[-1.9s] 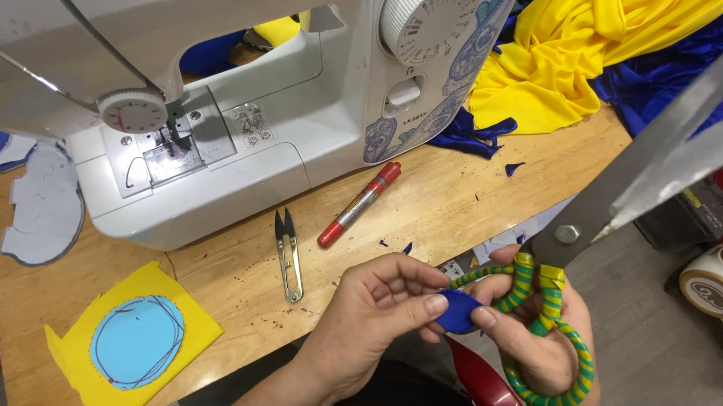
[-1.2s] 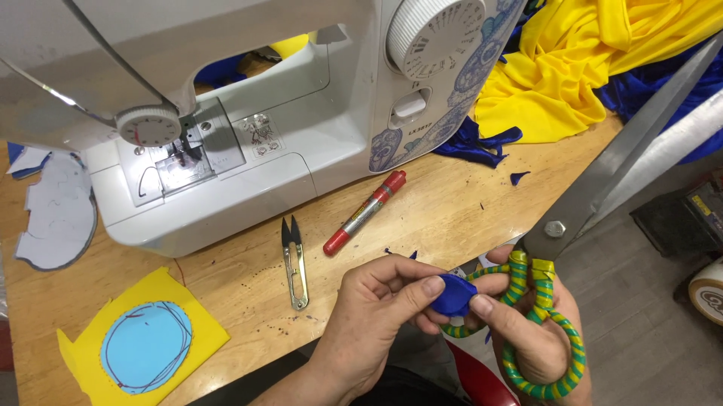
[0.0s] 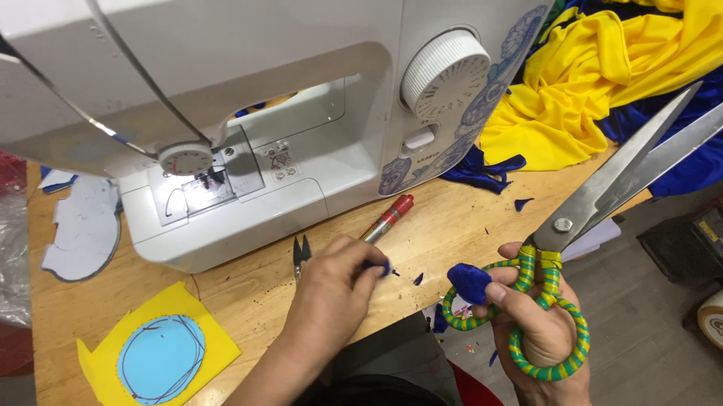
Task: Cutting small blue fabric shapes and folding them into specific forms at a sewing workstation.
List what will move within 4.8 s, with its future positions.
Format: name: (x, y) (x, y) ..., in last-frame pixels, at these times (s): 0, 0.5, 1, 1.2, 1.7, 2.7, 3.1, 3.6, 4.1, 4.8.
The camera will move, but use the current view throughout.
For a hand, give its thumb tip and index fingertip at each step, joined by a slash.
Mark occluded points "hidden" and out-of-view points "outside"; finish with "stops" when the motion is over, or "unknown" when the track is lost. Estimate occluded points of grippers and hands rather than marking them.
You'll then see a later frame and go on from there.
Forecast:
large scissors with green-yellow handles: (560, 228) (551, 232) (542, 236) (537, 237) (530, 242) (563, 153) (546, 130) (541, 136) stops
small blue fabric oval: (385, 267) (365, 259) stops
small blue fabric oval: (469, 282) (456, 289) (453, 296) (450, 297) (446, 295) (414, 277) (421, 291) (403, 296) (379, 304) (366, 291)
red marker pen: (381, 226) (363, 230) stops
left hand: (385, 271)/(381, 259) (446, 282)/(432, 281) (446, 308)/(428, 291) (452, 318)/(437, 274) (443, 296)/(432, 287) (406, 280)/(399, 268) (414, 293)/(401, 288) (400, 297)/(396, 297) (364, 303)/(363, 311) (347, 327)/(352, 323)
right hand: (494, 285)/(501, 250) (488, 290)/(491, 257) (472, 294)/(486, 260) (470, 295)/(484, 262) (473, 296)/(479, 267) (571, 203)/(579, 166) (563, 177)/(562, 145) (409, 304)/(413, 300) (395, 304)/(385, 298) (394, 290)/(379, 280)

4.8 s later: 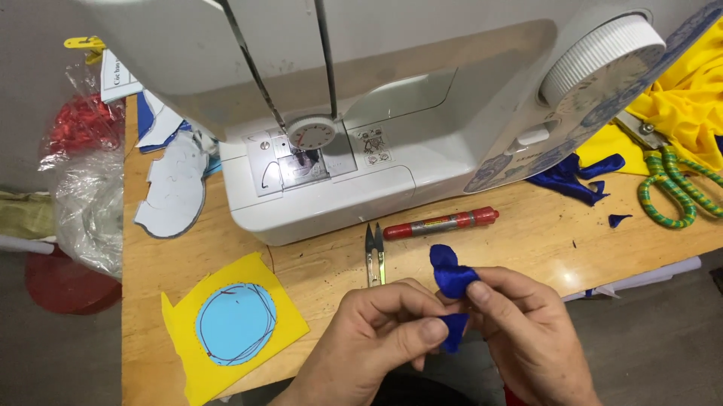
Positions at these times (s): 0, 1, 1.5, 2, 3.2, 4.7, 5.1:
small blue fabric oval: (454, 288) (431, 304) (416, 307) (392, 294) (344, 279) (276, 287) (256, 285)
left hand: (443, 323)/(447, 319) (424, 298)/(413, 297) (407, 294)/(400, 292) (377, 285)/(366, 284) (330, 268)/(312, 241) (269, 280)/(273, 263) (245, 282)/(256, 264)
right hand: (478, 291)/(459, 278) (436, 331)/(424, 309) (431, 299)/(411, 329) (399, 298)/(390, 316) (360, 275)/(360, 292) (486, 286)/(480, 281) (609, 260)/(607, 258)

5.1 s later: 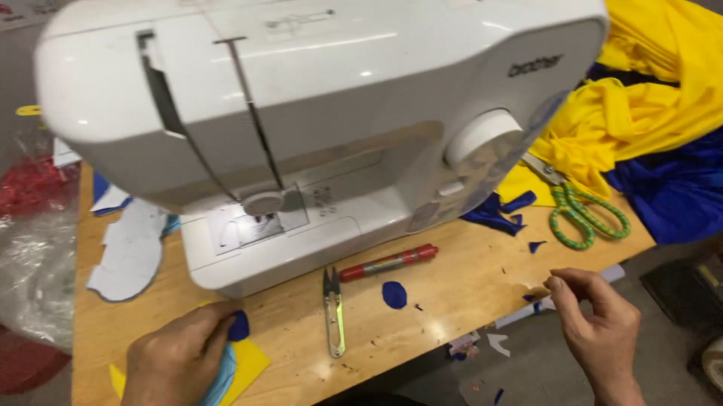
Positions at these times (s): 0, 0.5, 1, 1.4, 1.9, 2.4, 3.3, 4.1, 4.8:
small blue fabric oval: (394, 294) (394, 294) (418, 295) (387, 320) (356, 378) (270, 351) (258, 332) stops
small blue fabric oval: (237, 326) (283, 313) (310, 316) (303, 313) (303, 313) (303, 313) (303, 313) (336, 332) (340, 331)
left hand: (226, 324)/(237, 305) (278, 307)/(283, 298) (306, 307)/(306, 301) (268, 300)/(276, 295) (345, 379)/(346, 386) (267, 351)/(262, 355) (264, 316)/(264, 309) (326, 332)/(317, 338) (334, 331)/(321, 325)
right hand: (551, 283)/(550, 281) (422, 287)/(430, 268) (422, 295)/(436, 282) (401, 328)/(419, 296) (434, 385)/(437, 371) (356, 345)/(359, 335) (336, 327)/(340, 319) (343, 343)/(338, 292) (360, 326)/(352, 303)

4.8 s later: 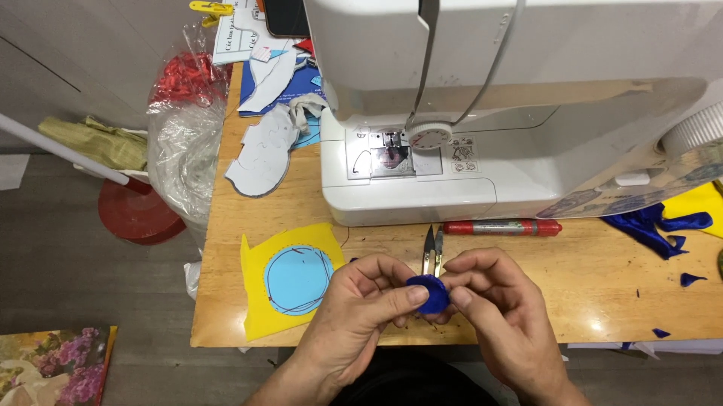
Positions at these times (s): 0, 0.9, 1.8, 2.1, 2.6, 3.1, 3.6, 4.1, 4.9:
small blue fabric oval: (428, 294) (419, 289) (410, 331) (408, 316) (406, 311) stops
left hand: (424, 292)/(409, 283) (405, 274)/(395, 261) (403, 329)/(395, 301) (401, 317)/(395, 296) (401, 314)/(395, 289) (406, 313)/(404, 282) (402, 303)/(401, 278) (401, 296)/(396, 286) (397, 298)/(396, 283)
right hand: (453, 296)/(448, 271) (431, 296)/(440, 267) (426, 333)/(424, 311) (425, 324)/(425, 297) (418, 322)/(422, 289) (430, 310)/(433, 294) (421, 315)/(424, 282) (434, 305)/(433, 295) (424, 309)/(424, 291)

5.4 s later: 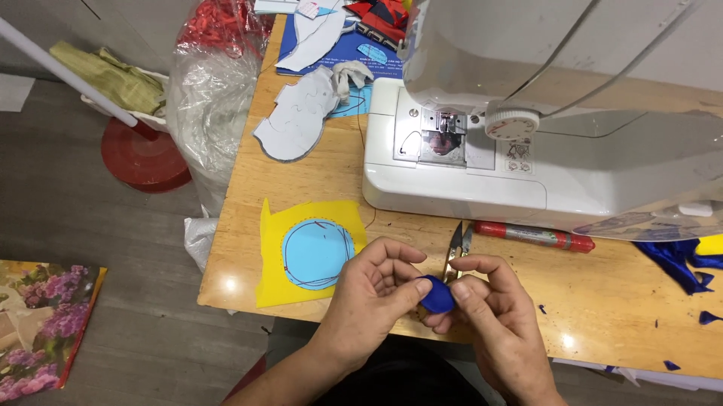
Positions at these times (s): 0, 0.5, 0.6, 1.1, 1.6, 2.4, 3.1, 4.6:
small blue fabric oval: (379, 246) (379, 246) (379, 246) hidden hidden (390, 252) stops
small blue fabric oval: (436, 294) (433, 296) (433, 296) (416, 266) (422, 251) stops
left hand: (429, 285)/(423, 262) (427, 277)/(430, 264) (425, 275)/(431, 263) (410, 259)/(415, 255) (398, 244)/(412, 236) (395, 304)/(397, 264) (415, 314)/(398, 270) (382, 268)/(376, 261)
right hand: (460, 288)/(451, 267) (446, 297)/(454, 266) (448, 296)/(454, 267) (453, 286)/(440, 274) (451, 277)/(423, 260) (420, 295)/(418, 260) (405, 305)/(413, 260) (415, 291)/(423, 258)

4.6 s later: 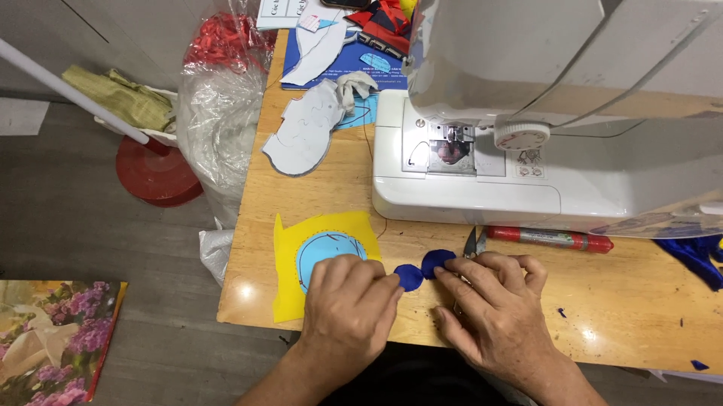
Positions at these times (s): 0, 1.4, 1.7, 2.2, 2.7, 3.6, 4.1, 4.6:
small blue fabric oval: (408, 277) (406, 281) (406, 283) (406, 281) (408, 282) (410, 284) (419, 289) (409, 283)
small blue fabric oval: (438, 264) (436, 267) (436, 269) (435, 267) (434, 271) (483, 278) (506, 288) (526, 287)
left hand: (400, 286)/(393, 280) (398, 272)/(388, 270) (407, 276)/(395, 264) (411, 279)/(396, 264) (412, 277)/(401, 278) (411, 281)/(411, 270) (422, 286)/(422, 277) (413, 284)/(416, 267)
right hand: (433, 307)/(439, 273) (446, 289)/(446, 272) (455, 272)/(456, 260) (442, 259)/(447, 250) (437, 268)/(444, 257) (491, 270)/(497, 248) (506, 287)/(517, 268) (528, 284)/(544, 282)

